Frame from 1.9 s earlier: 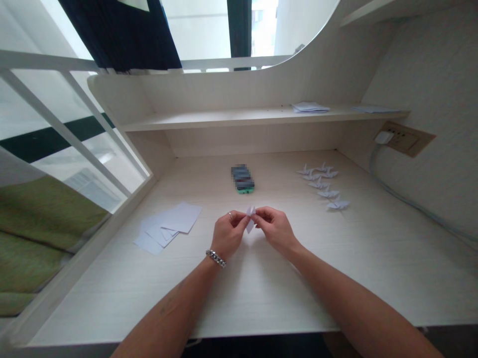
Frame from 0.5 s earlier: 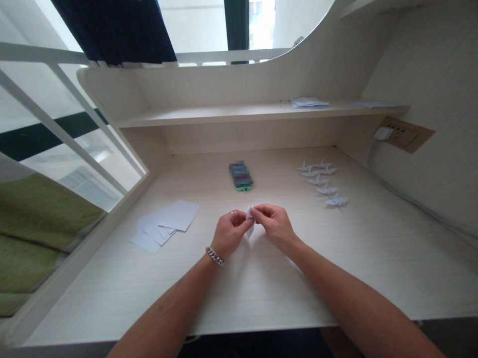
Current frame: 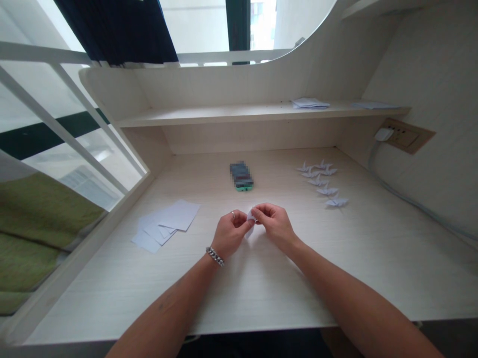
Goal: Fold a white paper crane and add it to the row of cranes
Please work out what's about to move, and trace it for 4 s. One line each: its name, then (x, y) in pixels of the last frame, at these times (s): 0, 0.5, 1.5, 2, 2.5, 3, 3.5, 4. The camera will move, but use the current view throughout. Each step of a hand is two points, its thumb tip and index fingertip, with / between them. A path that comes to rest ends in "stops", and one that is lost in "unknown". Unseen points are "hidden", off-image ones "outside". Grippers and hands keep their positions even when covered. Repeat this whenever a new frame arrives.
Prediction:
left hand: (256, 221)/(249, 224) (257, 221)/(250, 223) (254, 220)/(248, 222) (250, 215)/(246, 219) (256, 222)/(251, 224) (259, 224)/(253, 228) (250, 215)/(248, 218) (251, 216)/(243, 212)
right hand: (252, 210)/(252, 213) (254, 209)/(251, 216) (256, 204)/(253, 207) (245, 221)/(249, 226) (252, 211)/(254, 214) (259, 202)/(258, 205) (248, 214)/(249, 216) (251, 213)/(253, 211)

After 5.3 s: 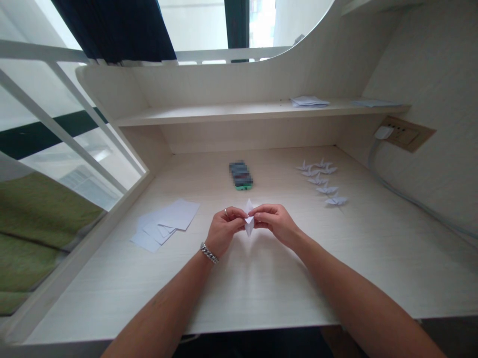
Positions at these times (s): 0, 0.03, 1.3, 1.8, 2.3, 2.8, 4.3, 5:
left hand: (249, 221)/(247, 218) (249, 221)/(247, 218) (251, 220)/(244, 215) (251, 219)/(245, 216) (250, 217)/(240, 215) (248, 213)/(238, 211) (250, 222)/(247, 218) (250, 216)/(250, 216)

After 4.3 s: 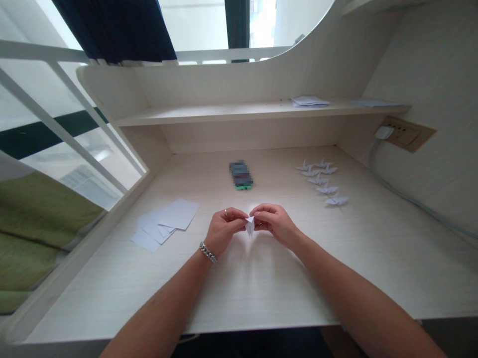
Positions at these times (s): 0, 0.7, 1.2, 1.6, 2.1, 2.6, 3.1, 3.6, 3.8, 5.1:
white folded paper crane: (250, 224) (248, 220) (248, 222) (247, 224) (248, 216) (251, 216) (249, 217) (247, 211) stops

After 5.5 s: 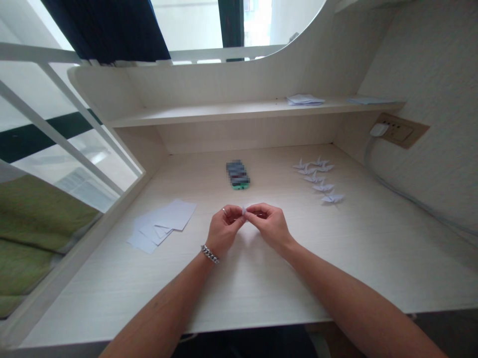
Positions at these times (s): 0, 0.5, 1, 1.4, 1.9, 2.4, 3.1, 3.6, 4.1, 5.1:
white folded paper crane: (244, 212) (248, 213) (246, 220) (244, 222) (241, 219) (242, 212) (243, 212) (244, 215) stops
left hand: (250, 217)/(243, 214) (249, 217)/(242, 211) (249, 221)/(243, 214) (249, 223)/(243, 215) (244, 213)/(240, 217) (244, 201)/(241, 207) (242, 208)/(240, 210) (247, 211)/(244, 215) stops

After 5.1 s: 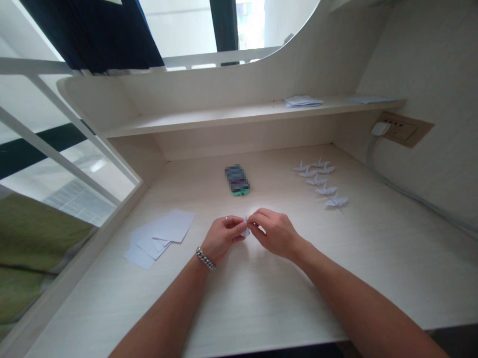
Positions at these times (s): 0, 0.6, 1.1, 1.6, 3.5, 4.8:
white folded paper crane: (246, 229) (243, 224) (243, 221) (244, 224) (236, 217) (248, 226)
left hand: (249, 225)/(248, 227) (247, 220)/(244, 221) (247, 219)/(244, 220) (248, 218)/(246, 223) (238, 215)/(234, 213) (249, 218)/(244, 221)

